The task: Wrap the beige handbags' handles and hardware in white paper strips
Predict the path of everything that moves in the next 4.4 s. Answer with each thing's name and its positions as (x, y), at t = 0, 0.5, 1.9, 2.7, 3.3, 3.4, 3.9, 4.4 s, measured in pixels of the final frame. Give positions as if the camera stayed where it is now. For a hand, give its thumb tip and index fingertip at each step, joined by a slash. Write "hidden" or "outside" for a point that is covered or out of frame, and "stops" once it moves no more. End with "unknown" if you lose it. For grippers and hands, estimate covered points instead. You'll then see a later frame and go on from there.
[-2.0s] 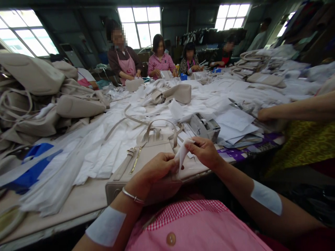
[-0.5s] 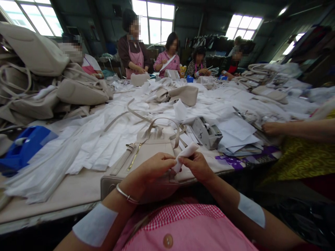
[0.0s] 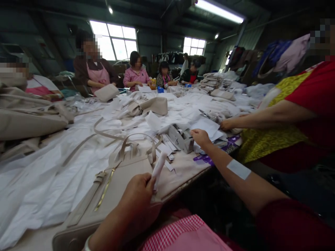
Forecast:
beige handbag with gold zipper: (115, 195) (115, 191) (114, 202) (115, 199) (117, 196) (116, 195) (121, 203) (132, 206)
white paper wrap: (159, 168) (157, 166) (162, 166) (156, 169) (156, 169) (154, 169) (146, 180) (154, 179)
left hand: (156, 178)/(154, 190) (155, 177)/(153, 188) (154, 192)/(154, 184) (154, 182)/(158, 190) (152, 191)/(158, 179) (152, 194)/(158, 180) (99, 189)/(96, 183) (106, 214)/(106, 206)
right hand: (189, 132)/(188, 134) (192, 131)/(192, 132) (157, 177)/(158, 184) (155, 177)/(159, 185) (154, 184)/(152, 183) (154, 184)/(153, 183) (158, 184)/(153, 183) (157, 193)/(154, 173)

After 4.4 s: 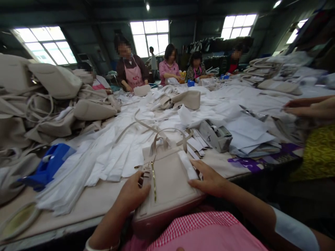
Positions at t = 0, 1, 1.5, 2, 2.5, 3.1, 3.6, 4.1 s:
beige handbag with gold zipper: (167, 183) (168, 187) (168, 167) (167, 170) (167, 174) (165, 194) stops
white paper wrap: hidden hidden (181, 112) (178, 120) (174, 104) (146, 170) (146, 172) (150, 174)
left hand: (149, 182)/(147, 177) (148, 159)/(152, 163) (152, 162)/(155, 168) unknown
right hand: (191, 178)/(187, 161) (141, 156)/(148, 160) (180, 119)/(183, 107) (175, 120)/(177, 118) (179, 102)/(178, 101) (151, 170)/(146, 170) (144, 161)/(147, 165) (142, 162)/(150, 164)

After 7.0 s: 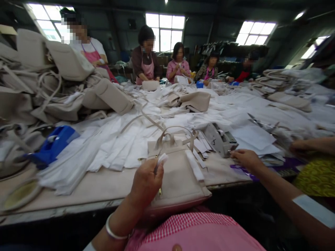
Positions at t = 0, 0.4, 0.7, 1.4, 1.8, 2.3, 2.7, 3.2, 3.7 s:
beige handbag with gold zipper: (175, 180) (176, 186) (175, 187) (174, 189) (175, 190) (174, 188) (171, 190) stops
white paper wrap: (162, 160) (167, 163) (167, 168) (168, 165) (162, 162) (161, 165) (161, 169) (164, 170) (164, 167)
left hand: (162, 163)/(162, 168) (165, 169)/(165, 170) (164, 174)/(164, 172) (165, 169)/(166, 172) (161, 164)/(167, 168) (159, 161)/(166, 168) (154, 176)/(162, 186) (160, 182)/(165, 186) (159, 190)/(165, 186)
right hand: (229, 150)/(231, 155) (168, 162)/(174, 168) (166, 166)/(173, 172) (168, 168)/(170, 162) (162, 162)/(166, 166) (162, 163)/(165, 169) (164, 162)/(168, 166) (160, 179)/(160, 175) (158, 174)/(159, 175)

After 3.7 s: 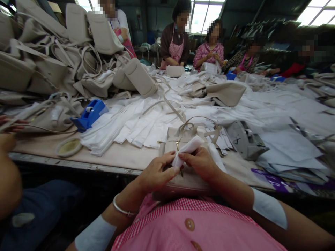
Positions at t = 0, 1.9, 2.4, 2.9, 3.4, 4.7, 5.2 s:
beige handbag with gold zipper: (189, 173) (197, 166) (190, 172) (188, 173) (189, 172) (194, 166) (203, 164)
white paper wrap: (186, 151) (180, 149) (187, 146) (186, 148) (183, 146) (169, 152) (169, 152)
left hand: (180, 169)/(186, 167) (179, 157)/(176, 166) (175, 163)/(177, 167) (174, 164)/(177, 159) (174, 159)/(175, 165) (161, 148)/(156, 144) (206, 146)/(204, 143)
right hand: (179, 155)/(179, 157) (253, 152)/(255, 160) (178, 156)/(181, 164) (178, 158)/(181, 165) (181, 159)/(182, 153) (220, 137)/(218, 136) (233, 120)/(232, 128)

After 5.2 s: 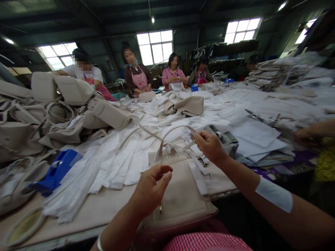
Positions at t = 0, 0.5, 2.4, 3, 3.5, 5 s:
beige handbag with gold zipper: (179, 192) (176, 192) (170, 206) (170, 208) (169, 210) (157, 203)
left hand: (172, 173)/(173, 168) (125, 160)/(127, 165) (142, 151)/(153, 157) (140, 148)/(143, 146) (152, 147)/(158, 146) (112, 186)/(118, 185)
right hand: (192, 136)/(194, 143) (178, 129)/(177, 133) (146, 126)/(150, 128) (154, 131)/(154, 132) (151, 142)/(149, 147) (155, 179)/(156, 183)

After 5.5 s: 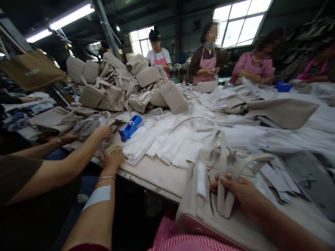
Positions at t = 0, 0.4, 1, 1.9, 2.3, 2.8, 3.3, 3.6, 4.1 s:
beige handbag with gold zipper: (222, 199) (222, 200) (225, 204) (226, 204) (226, 206) (224, 202) stops
left hand: (122, 149)/(118, 152) (157, 148)/(153, 150) (168, 146)/(162, 149) (156, 152)/(152, 154) (158, 158)/(154, 161) (154, 157)/(159, 161) (170, 153)/(167, 153) (171, 152)/(167, 154) (170, 150)/(167, 152)

